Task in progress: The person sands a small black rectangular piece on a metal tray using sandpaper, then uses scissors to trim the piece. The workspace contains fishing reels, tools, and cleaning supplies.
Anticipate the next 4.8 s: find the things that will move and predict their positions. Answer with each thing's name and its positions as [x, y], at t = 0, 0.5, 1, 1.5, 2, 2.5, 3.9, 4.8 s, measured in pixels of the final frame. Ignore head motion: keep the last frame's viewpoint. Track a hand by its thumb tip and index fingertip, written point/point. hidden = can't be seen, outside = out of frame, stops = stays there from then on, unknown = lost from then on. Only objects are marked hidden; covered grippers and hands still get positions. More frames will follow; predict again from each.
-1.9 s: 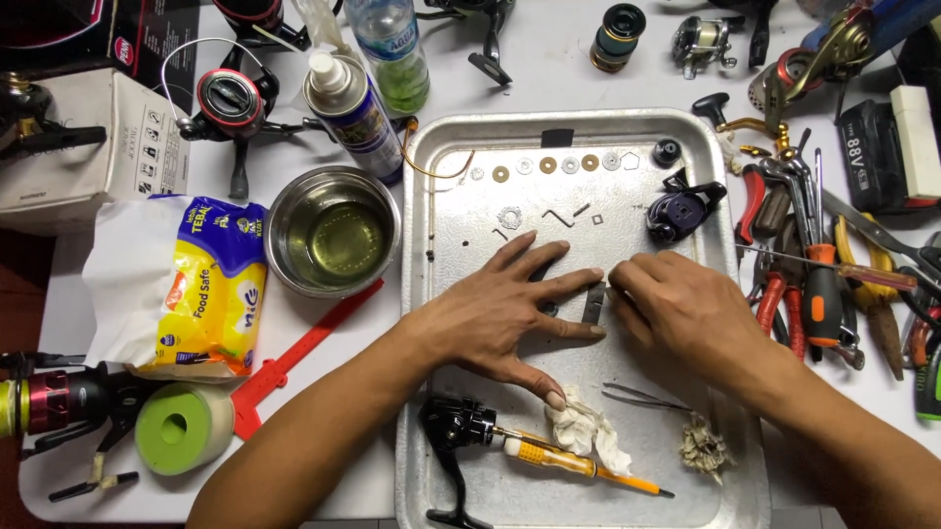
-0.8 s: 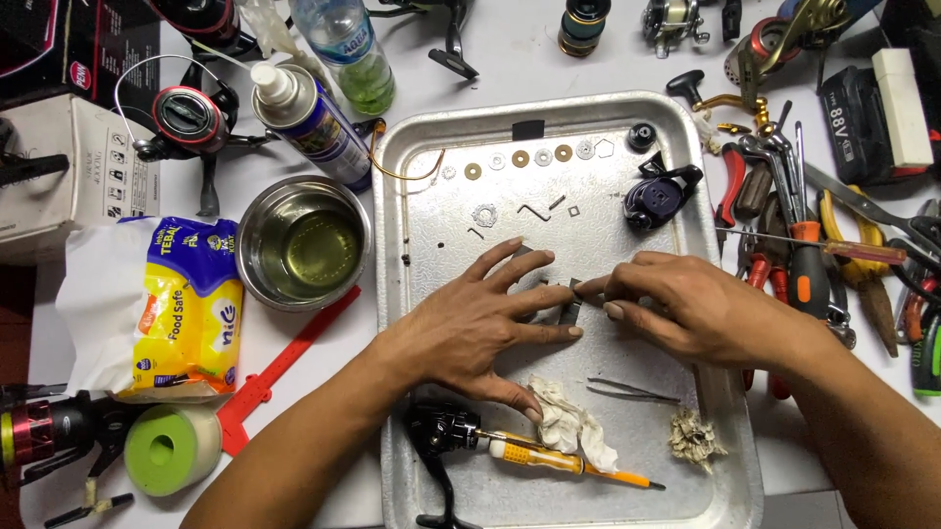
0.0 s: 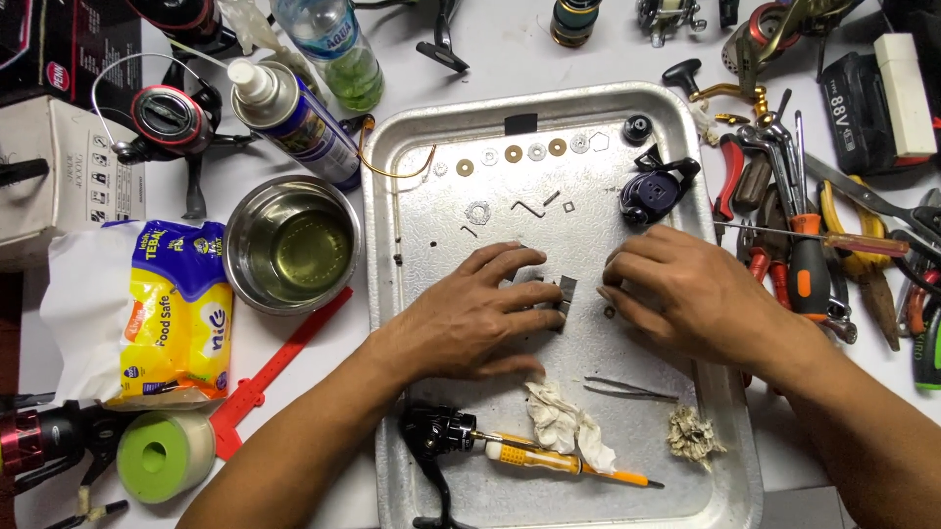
small black sandpaper piece: [565, 298] [554, 312] [553, 318] [561, 335] [562, 337] [565, 338] [512, 261] [510, 259]
left hand: [546, 373]/[557, 319] [538, 315]/[529, 299] [547, 332]/[533, 303] [548, 337]/[546, 315] [547, 334]/[543, 324] [546, 332]/[540, 330] [505, 259]/[506, 244] [492, 256]/[507, 227]
right hand: [601, 294]/[612, 283] [571, 308]/[573, 302] [572, 315]/[578, 309] [576, 330]/[581, 339] [577, 330]/[581, 339] [573, 328]/[571, 330] [762, 157]/[773, 162] outside

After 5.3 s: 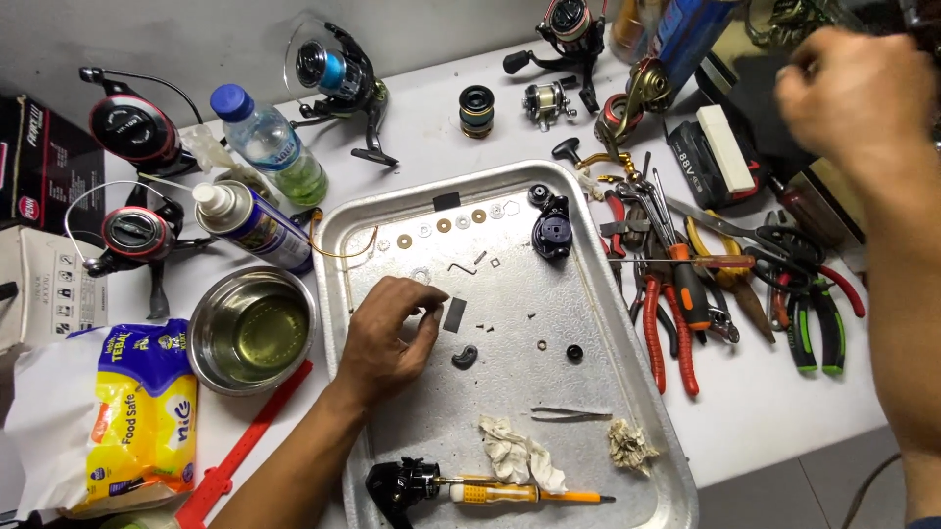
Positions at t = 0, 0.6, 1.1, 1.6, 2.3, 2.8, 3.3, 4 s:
large black sandpaper sheet: hidden [537, 300] [465, 296] [414, 261] [412, 250] [391, 245] [350, 238] [429, 280]
black-handled scissors: [756, 237] [756, 237] [756, 237] [756, 237] [772, 231] [736, 252] [691, 278] [553, 329]
left hand: [434, 314]/[442, 304] [456, 350]/[459, 313] [444, 327]/[446, 320] [418, 299]/[411, 285] [418, 299]/[378, 242] [404, 296]/[378, 245] [376, 317]/[345, 242] [423, 360]/[422, 287]
right hand: [784, 72]/[805, 63] [583, 271]/[578, 271] [578, 243]/[572, 245] [786, 219]/[800, 201] [827, 268]/[812, 218] unknown

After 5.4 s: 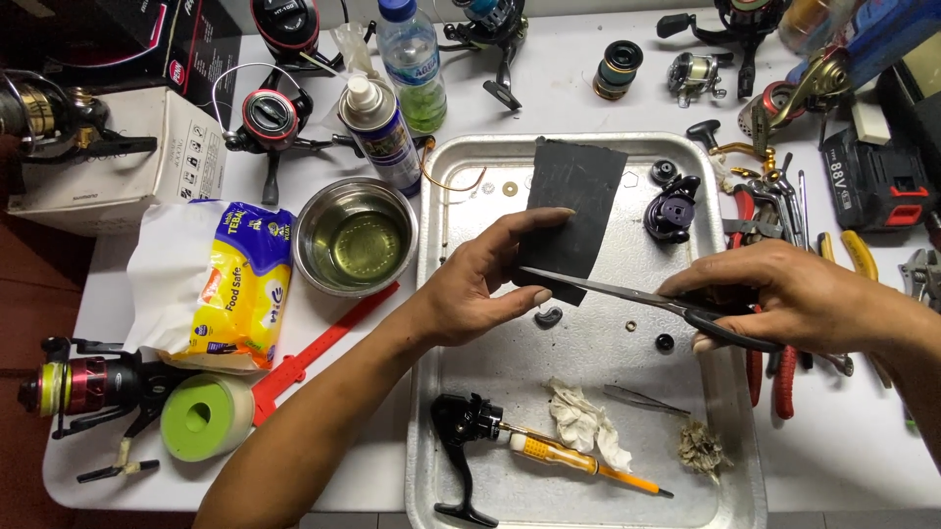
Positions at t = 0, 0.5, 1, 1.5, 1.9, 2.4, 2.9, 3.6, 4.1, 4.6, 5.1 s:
large black sandpaper sheet: [570, 217] [575, 217] [562, 202] [597, 237] [629, 282] [898, 169] [828, 181] stops
narrow black sandpaper strip: hidden [557, 296] [559, 277] [587, 317] [611, 352] [561, 277] [537, 238] [589, 333] stops
black-handled scissors: [662, 303] [662, 305] [733, 264] [804, 280] stops
tiny metal ring part: hidden hidden hidden hidden hidden hidden [634, 294] [630, 296] [624, 314] [618, 335] [613, 330]
left hand: [548, 296]/[563, 217] [549, 304]/[572, 222] [553, 290]/[568, 208] [577, 324]/[608, 248] [586, 350]/[640, 297] [562, 285]/[573, 242] [534, 248]/[542, 232] [589, 345]/[584, 315] [584, 342]/[591, 324] [614, 337]/[611, 326] [605, 324]/[609, 329]
right hand: [699, 350]/[657, 294] [699, 348]/[657, 297] [782, 323]/[761, 268] [819, 334]/[836, 280] [699, 316]/[686, 274] [929, 166]/outside [648, 289]/[643, 269] [644, 296]/[640, 286] [632, 305]/[636, 297] [615, 328]/[618, 340] [608, 327]/[610, 331]

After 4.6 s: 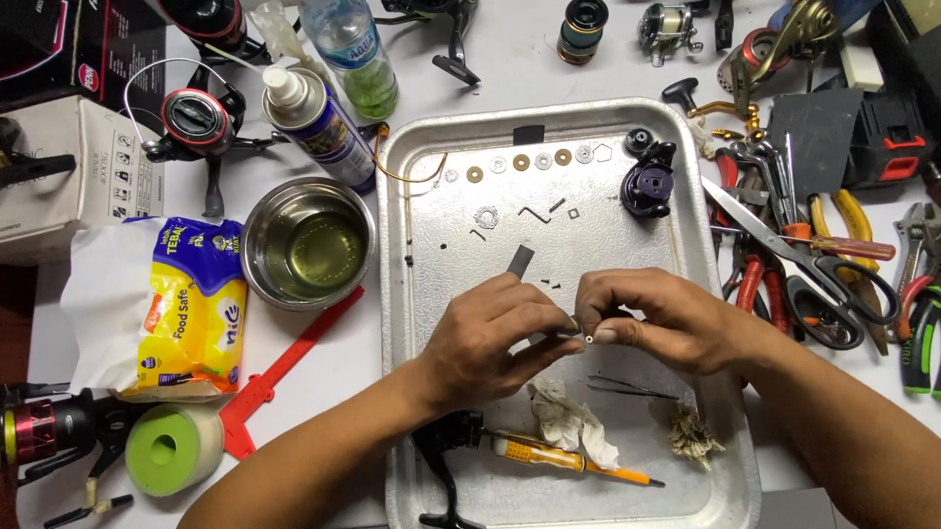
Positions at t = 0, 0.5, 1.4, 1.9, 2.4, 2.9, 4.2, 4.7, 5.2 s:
narrow black sandpaper strip: [566, 336] [562, 335] [555, 333] [570, 320] [575, 293] [569, 295] [568, 303] stops
tiny metal ring part: [588, 338] [582, 333] [561, 286] [640, 240] [604, 267] [581, 284] hidden hidden hidden
left hand: [584, 341]/[579, 330] [572, 329]/[576, 335] [559, 288]/[555, 290] [543, 358]/[583, 340] [546, 351]/[570, 315] [555, 398]/[576, 315] [547, 404]/[579, 329] stops
right hand: [585, 330]/[589, 342] [578, 328]/[582, 331] [570, 293]/[565, 294] [640, 242]/[640, 238] [610, 268]/[607, 254] [590, 291]/[595, 282] [573, 306]/[590, 297] stops

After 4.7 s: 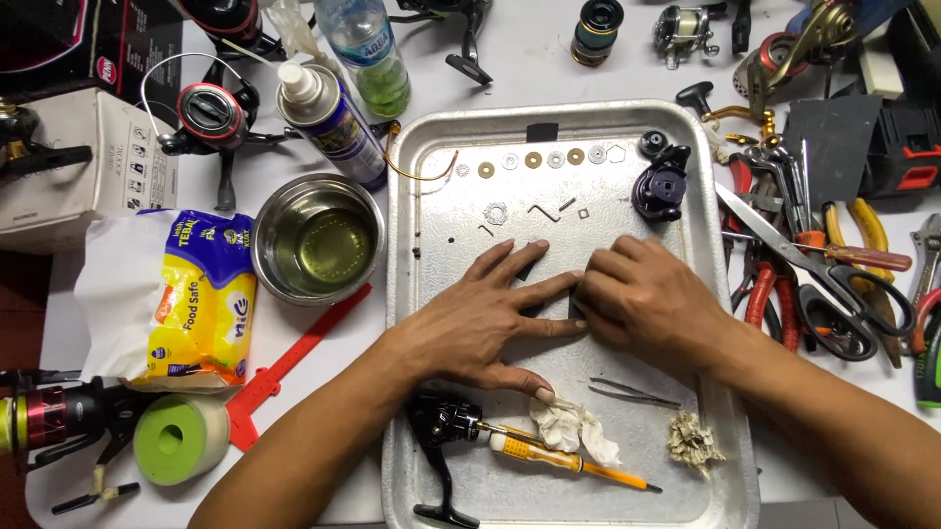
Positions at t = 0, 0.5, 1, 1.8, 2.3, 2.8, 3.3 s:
right hand: [577, 305]/[597, 299] [583, 303]/[597, 298] [584, 302]/[601, 298] [588, 310]/[601, 305] [589, 304]/[600, 298] [586, 300]/[600, 298] [585, 306]/[585, 283]

